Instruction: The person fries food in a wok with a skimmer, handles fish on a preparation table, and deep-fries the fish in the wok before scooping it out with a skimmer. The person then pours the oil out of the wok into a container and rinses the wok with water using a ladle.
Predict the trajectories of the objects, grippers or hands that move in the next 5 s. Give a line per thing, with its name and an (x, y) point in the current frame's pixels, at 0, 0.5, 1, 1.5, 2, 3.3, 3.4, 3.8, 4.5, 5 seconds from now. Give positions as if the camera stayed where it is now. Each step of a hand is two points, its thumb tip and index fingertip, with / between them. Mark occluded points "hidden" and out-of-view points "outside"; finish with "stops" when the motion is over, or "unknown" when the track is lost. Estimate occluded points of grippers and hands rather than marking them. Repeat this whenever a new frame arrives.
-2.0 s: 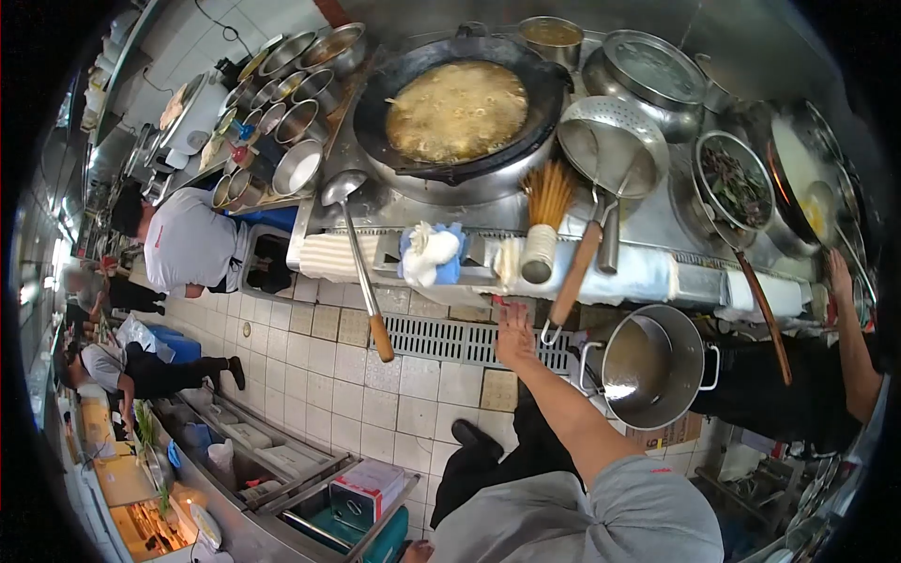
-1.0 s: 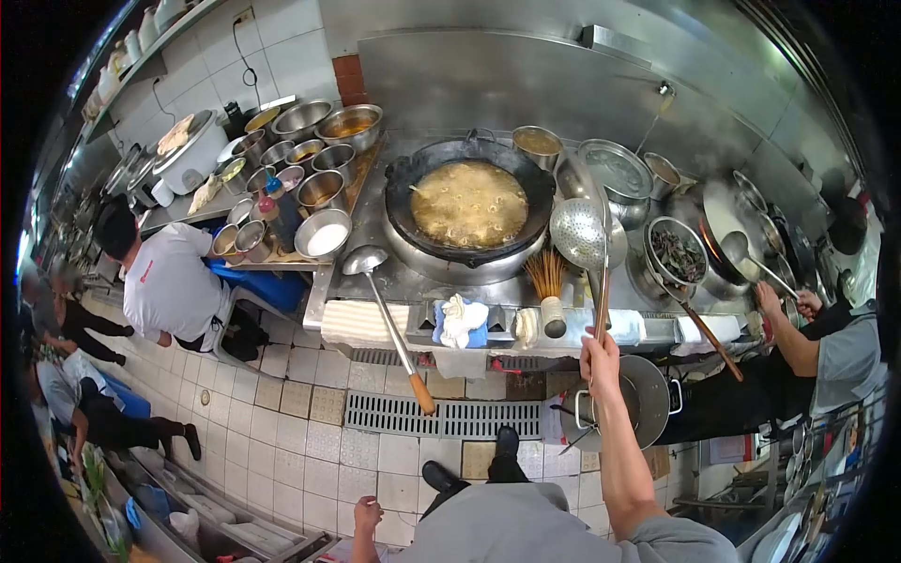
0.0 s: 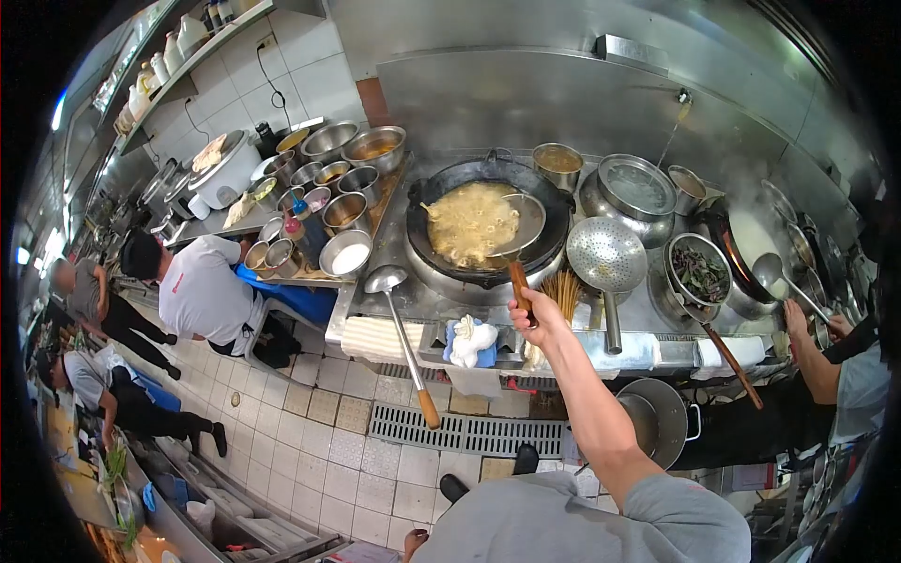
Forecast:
mesh skimmer with wooden handle: (515, 239) (505, 247) (506, 244) (530, 219) (539, 207) (526, 202) (531, 201) (515, 222) (494, 221) (533, 207)
fried fish pieces: (472, 224) (467, 223) (468, 223) (493, 223) (479, 227) stops
left hand: (426, 532)/(424, 530) (421, 533)/(420, 528) (420, 537)/(418, 532) (422, 537)/(421, 528) (421, 533)/(420, 524) (419, 528)/(418, 523) (420, 530)/(419, 524) (420, 524)/(420, 519) (415, 520)/(414, 512) (419, 524)/(419, 518)
right hand: (525, 289)/(521, 296) (529, 312)/(519, 316) (526, 317)/(523, 321) (545, 309)/(548, 310) (565, 299)/(570, 283) (556, 303)/(563, 282) (561, 295)/(566, 277) (559, 326)/(556, 315) (550, 324)/(554, 301) (556, 297)/(559, 284)

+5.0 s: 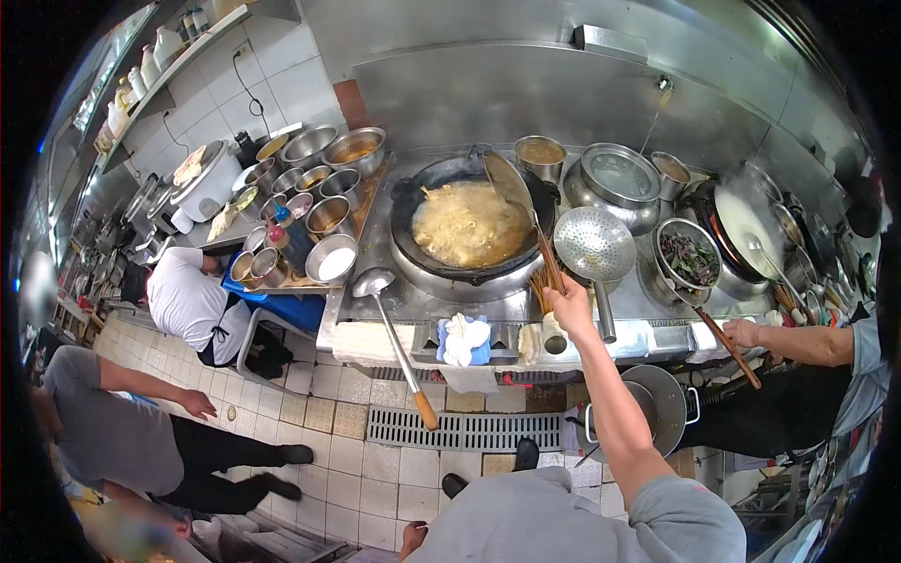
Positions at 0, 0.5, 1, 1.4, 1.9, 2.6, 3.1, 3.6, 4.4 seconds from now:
mesh skimmer with wooden handle: (518, 200) (523, 202) (533, 191) (507, 229) (511, 235) (537, 196) (497, 255) (501, 209) (512, 230)
right hand: (547, 290)/(549, 276) (552, 288)/(550, 277) (552, 262)/(555, 264) (528, 283)/(529, 290) (545, 297)/(544, 308) (572, 294)/(573, 279) (616, 320)/(607, 284) (553, 308)/(552, 290) (521, 285)/(520, 291)

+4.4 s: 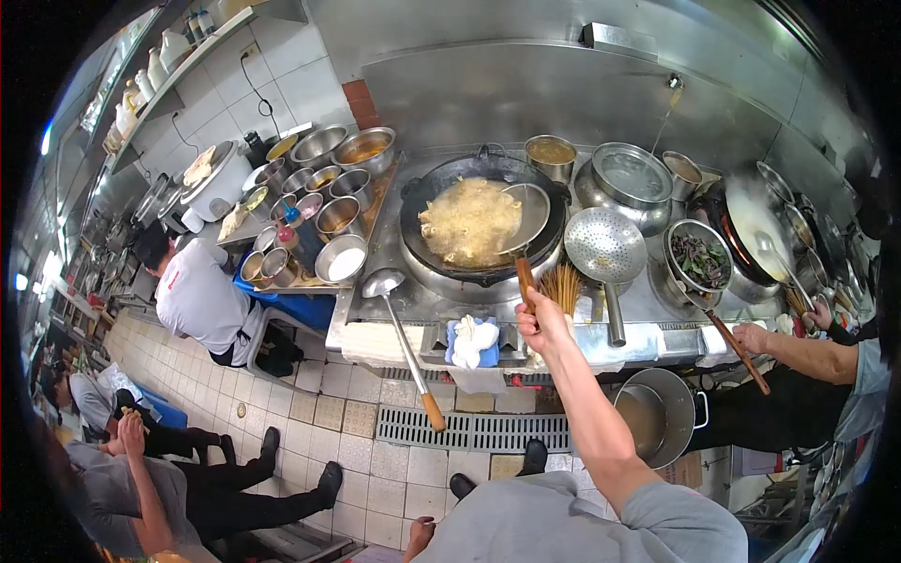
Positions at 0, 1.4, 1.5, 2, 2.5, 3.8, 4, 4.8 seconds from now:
mesh skimmer with wooden handle: (521, 232) (535, 221) (541, 220) (602, 216) (662, 237) (523, 202) (506, 228) (542, 218)
fried fish pieces: (470, 221) (505, 198) (511, 196) (574, 186) (639, 204) (613, 242) stops
right hand: (530, 288)/(528, 294) (578, 298)/(573, 308) (586, 297)/(581, 311) (651, 315)/(643, 324) (701, 344)/(698, 346) (574, 259)/(574, 262) (568, 273)/(568, 277) (617, 306)/(613, 314)

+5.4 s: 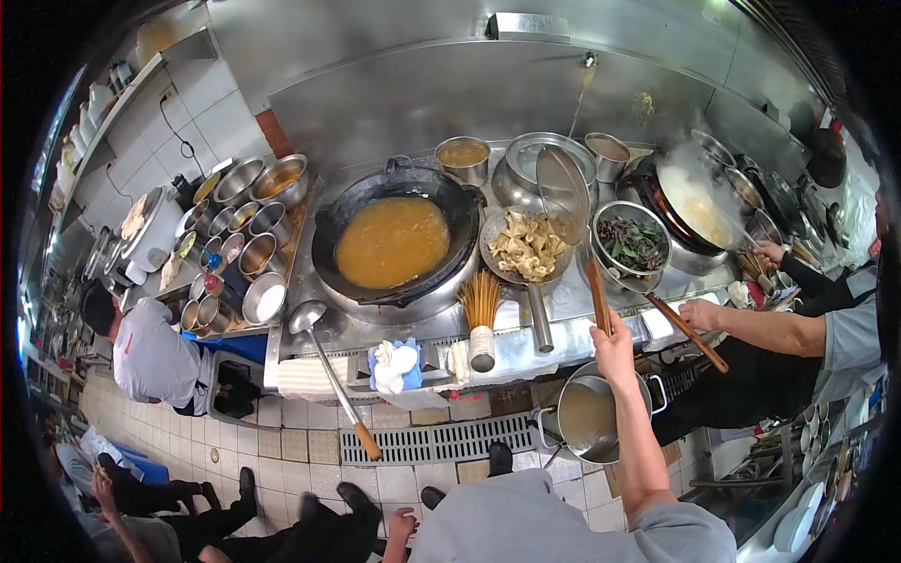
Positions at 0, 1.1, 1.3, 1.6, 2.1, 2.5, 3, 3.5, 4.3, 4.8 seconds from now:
mesh skimmer with wooden handle: (569, 211) (528, 243) (524, 266) stops
steel ladle with wooden grip: (332, 376) (332, 376) (332, 376) (332, 376) (323, 375) (383, 270) (414, 252) (404, 240) (402, 191) (385, 180)
white cloth: (393, 365) (393, 365) (393, 365) (393, 365) (393, 365) (396, 364) (365, 328) (372, 305) (347, 320) (338, 329)
left hand: (414, 519)/(414, 509) (427, 547)/(425, 542) (395, 525)/(400, 527) (355, 495)/(366, 496) (340, 492)/(331, 477) (396, 376)/(387, 351) (344, 309)/(367, 317) (361, 283)/(370, 293) (341, 310)/(343, 307) (329, 318)/(331, 316)
right hand: (594, 331)/(601, 308) (520, 348)/(542, 322) (516, 380)/(534, 358) (371, 443)/(379, 426) (333, 457)/(338, 454) (365, 410)/(371, 396) (379, 369)/(386, 361) (366, 359)/(376, 347) (384, 226)/(396, 221) (372, 215)/(384, 207)

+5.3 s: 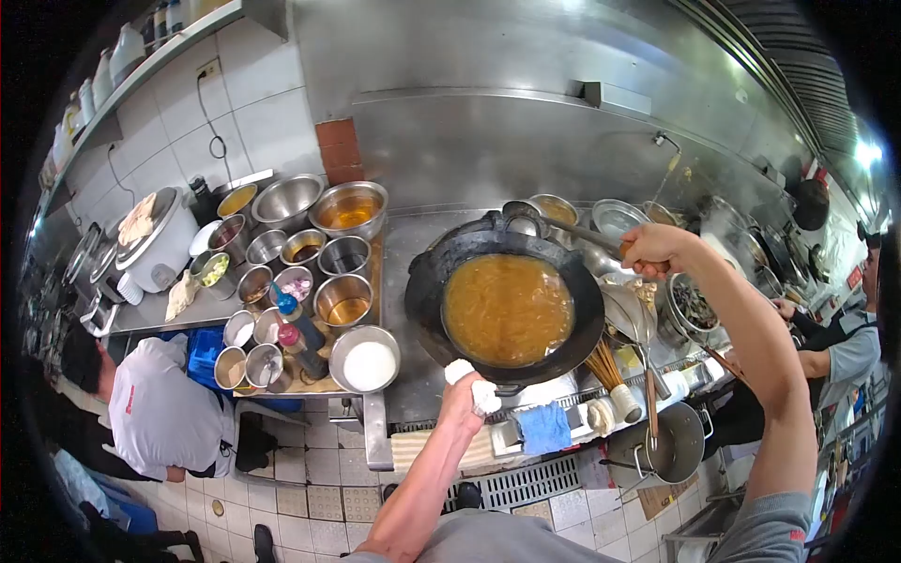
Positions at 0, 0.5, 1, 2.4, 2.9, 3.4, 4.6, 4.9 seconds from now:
black wok: (510, 305) (407, 246) (281, 212) (238, 209) (239, 205) (239, 195) (263, 181) (337, 213)
steel ladle with wooden grip: (581, 234) (450, 164) (305, 144) (260, 164) (263, 164) (267, 166) (327, 135) (439, 216)
white cloth: (474, 386) (343, 308) (224, 253) (191, 221) (192, 212) (196, 196) (199, 212) (256, 272)
left hand: (481, 376)/(476, 376) (341, 292)/(335, 293) (221, 240)/(219, 241) (192, 209)/(191, 210) (193, 198)/(192, 202) (197, 183)/(198, 188) (203, 195)/(204, 200) (257, 249)/(263, 256)
right hand: (627, 266)/(626, 261) (480, 184)/(481, 179) (299, 157)/(302, 153) (254, 171)/(254, 169) (257, 174)/(258, 172) (258, 177)/(258, 177) (319, 167)/(324, 165) (467, 324)/(470, 286)

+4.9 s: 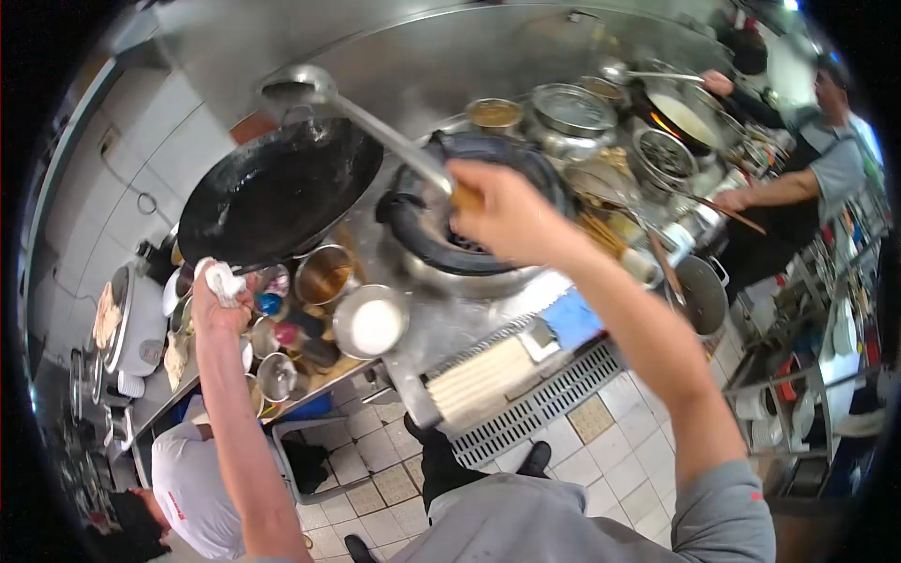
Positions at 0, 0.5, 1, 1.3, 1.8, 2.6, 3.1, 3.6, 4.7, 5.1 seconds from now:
black wok: (282, 193) (466, 235) (493, 211) (486, 206) stops
steel ladle with wooden grip: (384, 135) (584, 211) (635, 151) (626, 123) (622, 114) (651, 199) (620, 127) (620, 111) (577, 201) (628, 183)
white cloth: (224, 283) (447, 309) (529, 284) (546, 271) (543, 269) (567, 357) (578, 425) (580, 426) (583, 453) (574, 430)
left hand: (215, 258)/(223, 262) (448, 293)/(444, 295) (527, 273)/(525, 273) (543, 261)/(540, 259) (542, 257)/(538, 256) (570, 348)/(562, 345) (598, 425)/(577, 413) (607, 436)/(584, 423) (581, 447)/(570, 439) (571, 425)/(566, 417)
right hand: (459, 220)/(446, 182) (630, 328)/(628, 288) (661, 204)/(656, 193) (640, 159)/(640, 150) (632, 133)/(636, 138) (708, 222)/(696, 220) (656, 179)/(647, 162) (638, 131)/(635, 131) (621, 222)/(619, 224) (677, 232)/(661, 220)

